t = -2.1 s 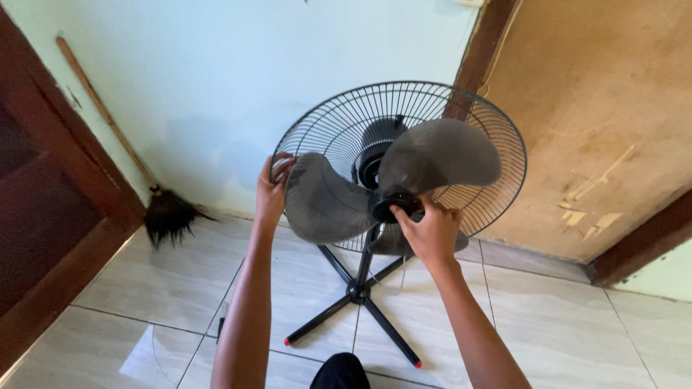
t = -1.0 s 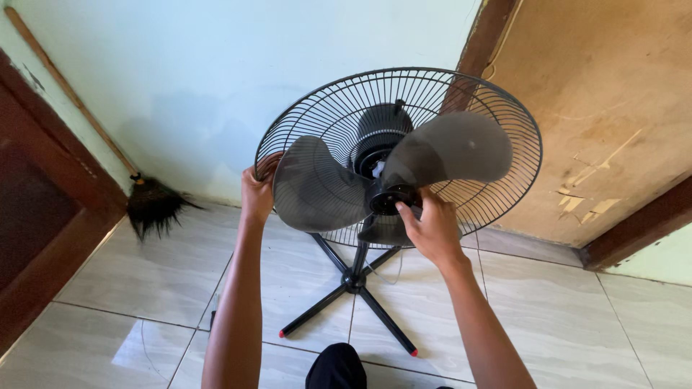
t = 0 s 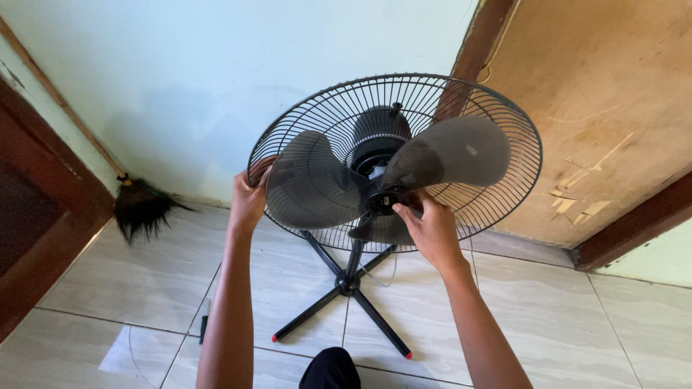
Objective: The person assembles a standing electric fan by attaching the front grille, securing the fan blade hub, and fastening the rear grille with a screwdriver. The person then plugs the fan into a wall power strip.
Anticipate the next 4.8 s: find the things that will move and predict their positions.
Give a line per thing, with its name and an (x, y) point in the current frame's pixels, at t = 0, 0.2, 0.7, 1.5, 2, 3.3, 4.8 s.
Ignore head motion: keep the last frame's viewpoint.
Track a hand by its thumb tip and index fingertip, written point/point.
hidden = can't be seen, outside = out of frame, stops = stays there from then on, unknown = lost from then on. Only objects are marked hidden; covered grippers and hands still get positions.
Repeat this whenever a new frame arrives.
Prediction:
dark three-blade fan propeller: (387, 200) (383, 196) (360, 181) stops
left hand: (272, 168)/(278, 161) (260, 166)/(268, 158) (258, 203)/(247, 189) (338, 283)/(338, 263) outside/(512, 377) unknown
right hand: (394, 205)/(403, 194) (397, 210)/(411, 193) (378, 187)/(372, 157) (415, 264)/(413, 247) outside/(526, 383) unknown

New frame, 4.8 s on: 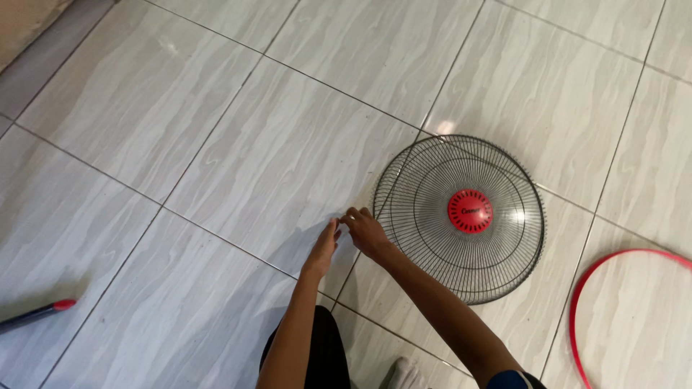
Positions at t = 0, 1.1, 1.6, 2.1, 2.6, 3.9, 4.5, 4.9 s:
white round blade cap nut: (351, 219) outside outside outside outside outside outside outside

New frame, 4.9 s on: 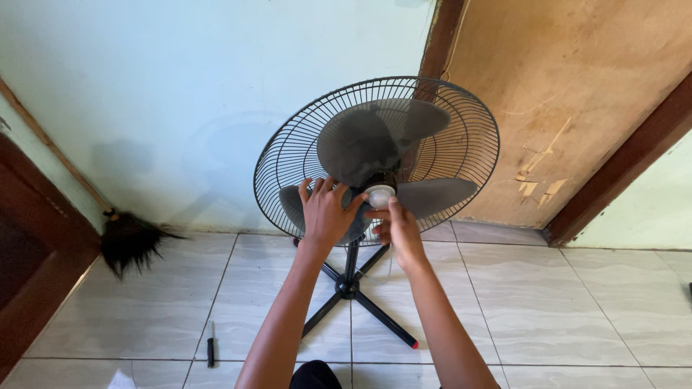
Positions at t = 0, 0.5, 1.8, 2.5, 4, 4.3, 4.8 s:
right hand: (389, 197)/(377, 208) (379, 196)/(379, 209) (378, 195)/(383, 208) (390, 189)/(371, 206) (373, 205)/(381, 193) (372, 207)/(376, 192) (374, 206)/(382, 194)

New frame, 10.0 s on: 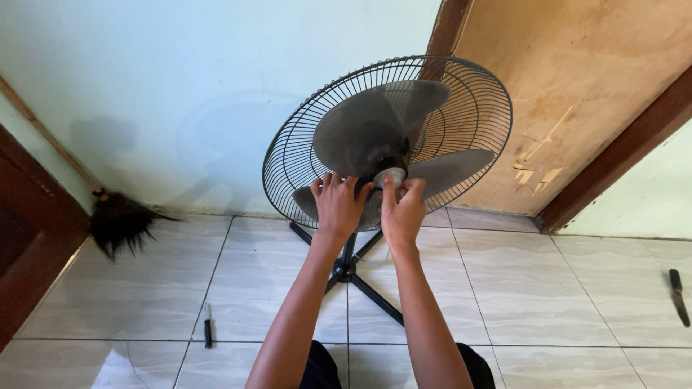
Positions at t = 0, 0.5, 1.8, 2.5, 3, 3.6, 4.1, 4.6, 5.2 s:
dark three-blade fan propeller: (388, 171) (385, 168) (387, 170) (387, 170) (381, 170) (382, 175) (385, 179) (361, 156) (361, 156)
white round blade cap nut: (390, 179) (387, 176) (389, 179) (389, 178) (384, 178) (384, 184) (387, 186) (365, 163) (365, 163)
left hand: (370, 184)/(359, 175) (369, 184)/(356, 183) (369, 185)/(362, 179) (370, 182)/(363, 182) (366, 188)/(360, 184) (361, 185)/(357, 182) (361, 188)/(358, 184) (353, 244)/(357, 233) outside
right hand: (385, 178)/(397, 186) (378, 186)/(392, 176) (380, 184)/(397, 180) (380, 178)/(392, 182) (374, 187)/(392, 179) (386, 176)/(394, 186) (376, 188)/(392, 185) (416, 235)/(401, 226) outside

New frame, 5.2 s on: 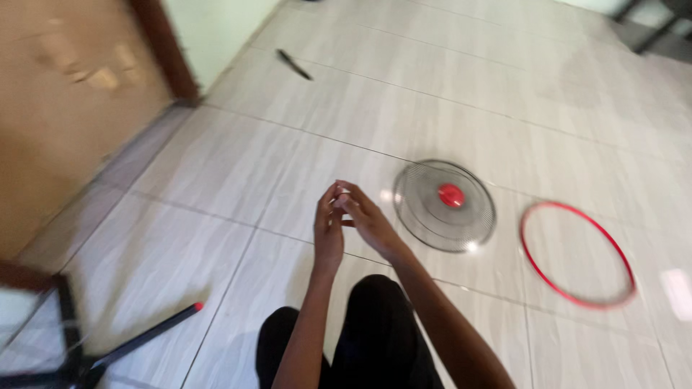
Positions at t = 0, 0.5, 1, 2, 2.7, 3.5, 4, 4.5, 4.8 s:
red plastic grille ring: (577, 254) (577, 254) (577, 254) (601, 248) (591, 186) (415, 216) outside outside outside
left hand: (337, 203)/(335, 184) (528, 206)/(521, 197) (578, 235)/(576, 230) (550, 222)/(548, 216) (542, 132)/(528, 105) (230, 344)/(208, 311) outside outside outside
right hand: (343, 194)/(335, 183) (537, 194)/(526, 190) (629, 260)/(629, 264) (626, 304)/(642, 308) outside (455, 80)/(442, 47) outside outside outside

